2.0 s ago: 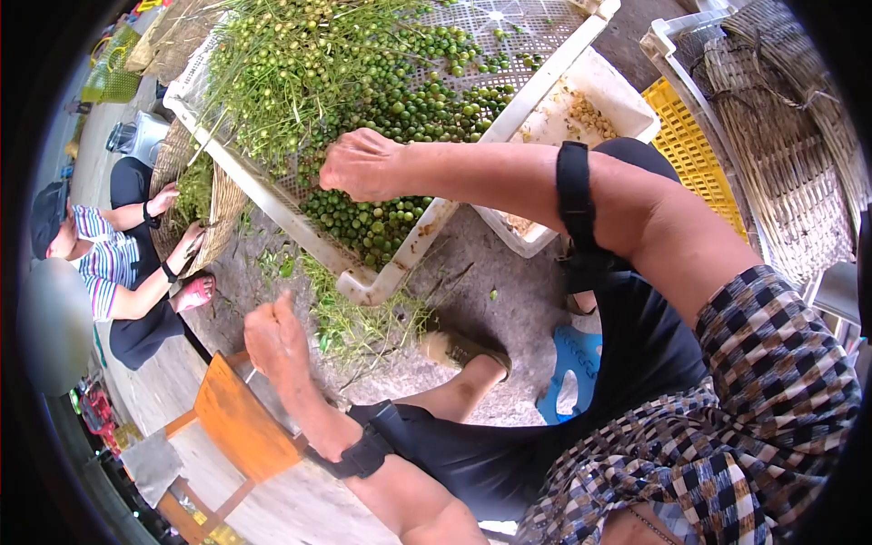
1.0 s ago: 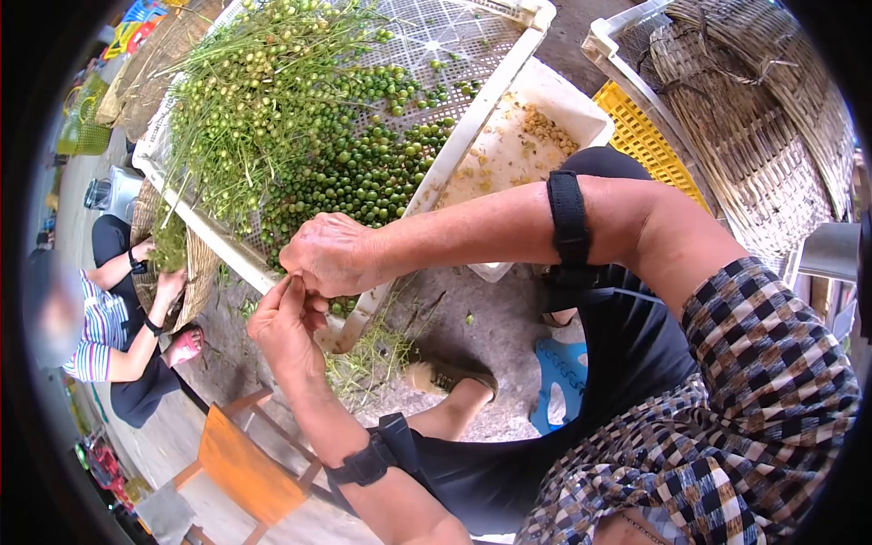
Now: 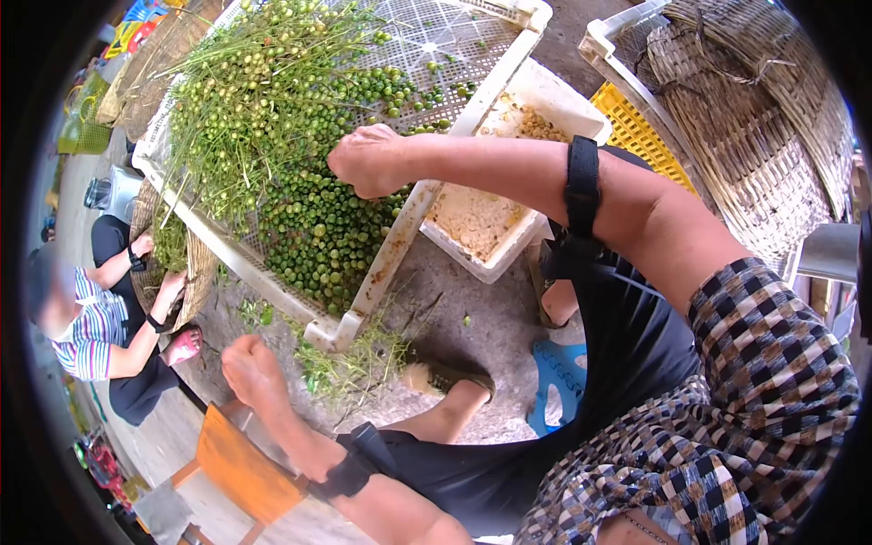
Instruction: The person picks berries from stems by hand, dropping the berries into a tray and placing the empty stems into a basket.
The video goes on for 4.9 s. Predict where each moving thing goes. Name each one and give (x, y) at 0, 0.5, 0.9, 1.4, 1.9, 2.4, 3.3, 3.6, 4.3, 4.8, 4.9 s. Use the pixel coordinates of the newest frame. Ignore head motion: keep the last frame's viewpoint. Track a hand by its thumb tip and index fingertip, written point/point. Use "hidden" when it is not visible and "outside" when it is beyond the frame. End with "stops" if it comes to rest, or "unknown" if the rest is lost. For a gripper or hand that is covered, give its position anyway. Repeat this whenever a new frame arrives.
left hand: (253, 345)/(246, 339) (316, 254)/(313, 245) (304, 251)/(312, 257) (288, 263)/(301, 266) (261, 347)/(262, 338) (300, 289)/(300, 281) (378, 256)/(373, 230) (383, 254)/(369, 233) (318, 248)/(315, 241) (318, 243)/(317, 239) (324, 240)/(317, 235)
right hand: (369, 179)/(365, 175) (317, 241)/(319, 249) (317, 234)/(319, 238) (318, 257)/(321, 255) (349, 247)/(328, 248) (381, 114)/(370, 126) (350, 160)/(354, 159) (361, 152)/(359, 154) (327, 209)/(331, 204) (314, 240)/(323, 244) (316, 233)/(324, 241)

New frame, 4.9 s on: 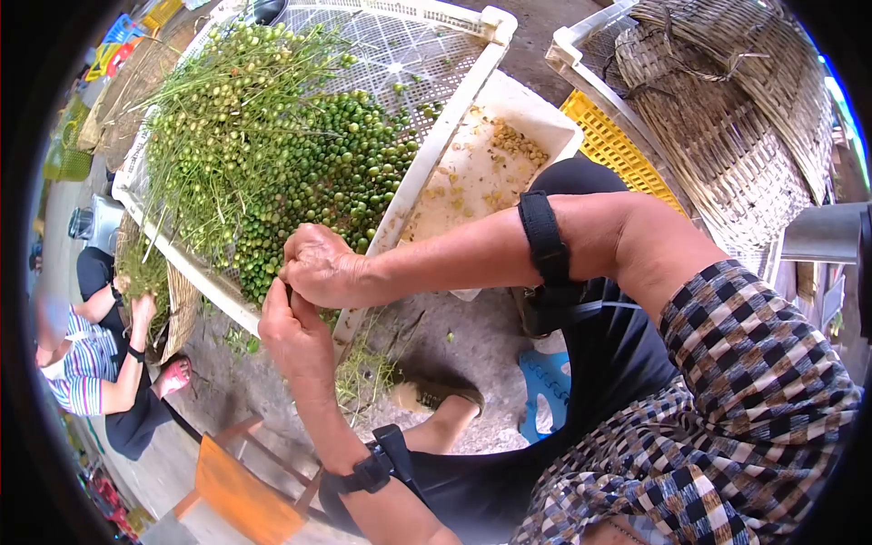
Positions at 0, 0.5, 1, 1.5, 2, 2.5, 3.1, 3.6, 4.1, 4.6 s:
left hand: (298, 281)/(291, 275) (270, 318)/(264, 307) (305, 324)/(303, 304) (271, 322)/(267, 308) (271, 321)/(266, 300) (302, 338)/(299, 330) (302, 323)/(305, 317) (274, 300)/(282, 297) (245, 367)/(243, 379) (252, 334)/(250, 333)
right hand: (291, 273)/(300, 279) (328, 349)/(335, 348) (300, 276)/(287, 285) (322, 201)/(315, 200) (317, 269)/(312, 270) (310, 288)/(304, 285) (315, 250)/(315, 243) (290, 290)/(295, 291) (326, 296)/(312, 294) (324, 304)/(317, 298)

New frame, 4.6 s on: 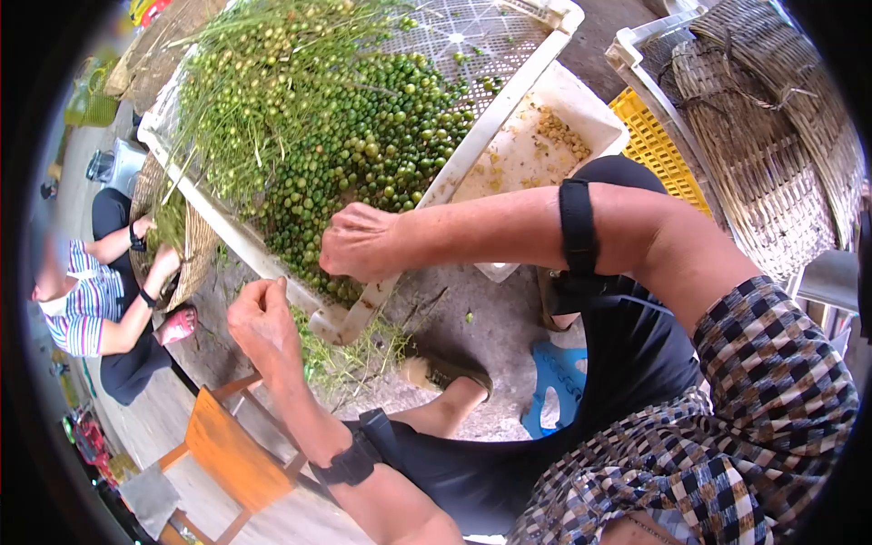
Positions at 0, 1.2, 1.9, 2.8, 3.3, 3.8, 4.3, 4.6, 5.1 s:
left hand: (276, 286)/(273, 285) (310, 263)/(314, 263) (312, 252)/(315, 251) (341, 222)/(337, 206) (260, 304)/(255, 299) (262, 330)/(262, 323) (260, 304)/(258, 296) (273, 278)/(273, 268) (272, 276)/(274, 261)
right hand: (358, 264)/(351, 256) (338, 227)/(342, 230) (342, 244)/(346, 243) (347, 222)/(359, 231) (482, 56)/(473, 58) (507, 39)/(502, 39) (484, 52)/(478, 48) (429, 62)/(411, 69) (276, 214)/(280, 223)

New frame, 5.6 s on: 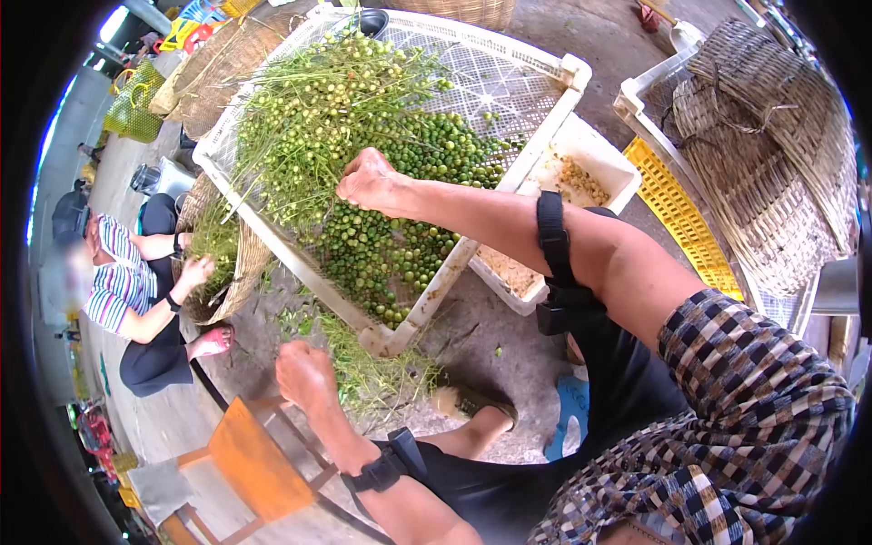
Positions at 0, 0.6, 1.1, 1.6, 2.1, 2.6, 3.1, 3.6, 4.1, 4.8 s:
green branched berry stem: (322, 170) (378, 245) (365, 250) (358, 261) (358, 259) (355, 259) (360, 264) (356, 265) stops
left hand: (310, 357)/(312, 357) (360, 268)/(370, 271) (377, 272)/(377, 268) (350, 275)/(348, 275) (355, 268)/(352, 266) (346, 273)/(344, 272) (353, 278)/(352, 275) (345, 281)/(343, 280) stops
right hand: (344, 194)/(352, 199) (410, 292)/(417, 296) (391, 258)/(412, 260) (427, 185)/(428, 192) (378, 253)/(382, 256) (391, 228)/(373, 211) (385, 229)/(378, 228) (412, 233)/(422, 228) (373, 241)/(375, 241) (399, 236)/(392, 239)

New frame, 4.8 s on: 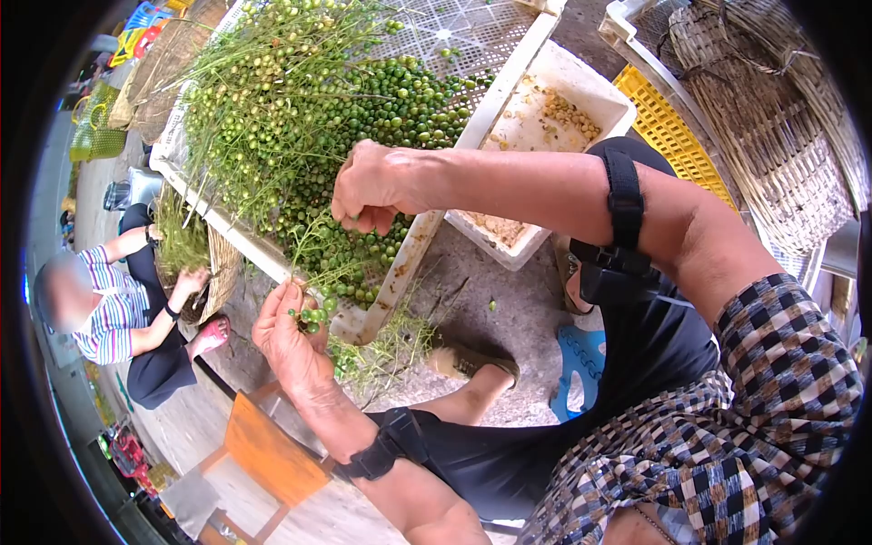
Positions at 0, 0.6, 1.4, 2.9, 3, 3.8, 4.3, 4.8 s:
left hand: (291, 285)/(290, 282) (298, 284)/(298, 282) (284, 296)/(285, 290) (285, 298)/(288, 295) (285, 300)/(287, 296) (289, 300)/(291, 298) stops
right hand: (355, 209)/(349, 213) (315, 196)/(330, 205) (357, 208)/(332, 198) (340, 201)/(345, 197) (334, 195)/(342, 197) (316, 205)/(320, 211) (329, 241)/(309, 242) (340, 227)/(325, 230)

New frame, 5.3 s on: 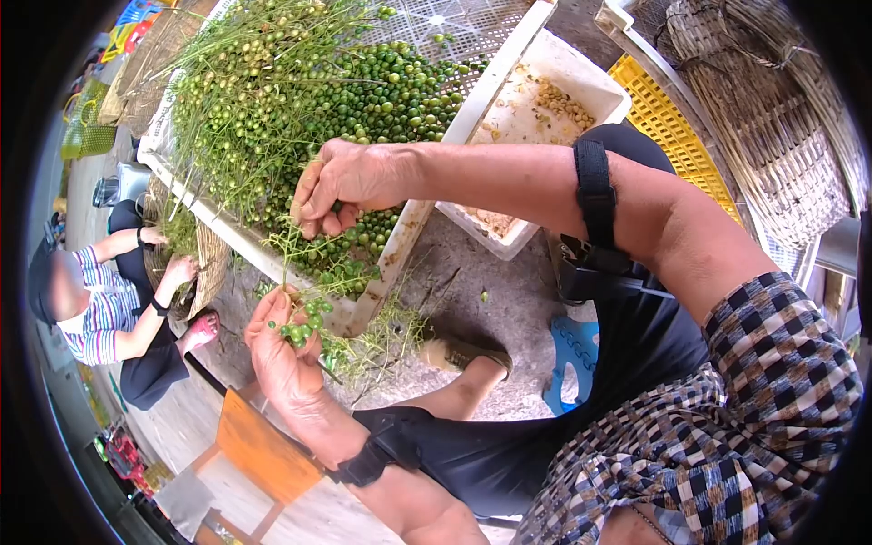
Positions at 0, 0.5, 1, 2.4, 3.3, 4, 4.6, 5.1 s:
green branched berry stem: (293, 262) (290, 262) (288, 263) (286, 261) (277, 260) (269, 263) (276, 256) (268, 259)
left hand: (276, 294)/(282, 290) (276, 295)/(282, 292) (273, 295)/(279, 292) (277, 288)/(281, 285) (264, 297)/(264, 296) (259, 301)/(264, 295) (262, 294)/(271, 291) (261, 301)/(265, 294)
right hand: (313, 218)/(304, 223) (313, 226)/(303, 229) (307, 241)/(300, 244) (302, 231)/(312, 243) (312, 248)/(320, 251) (315, 199)/(318, 202) (320, 206)/(315, 211) (320, 256)/(326, 248)

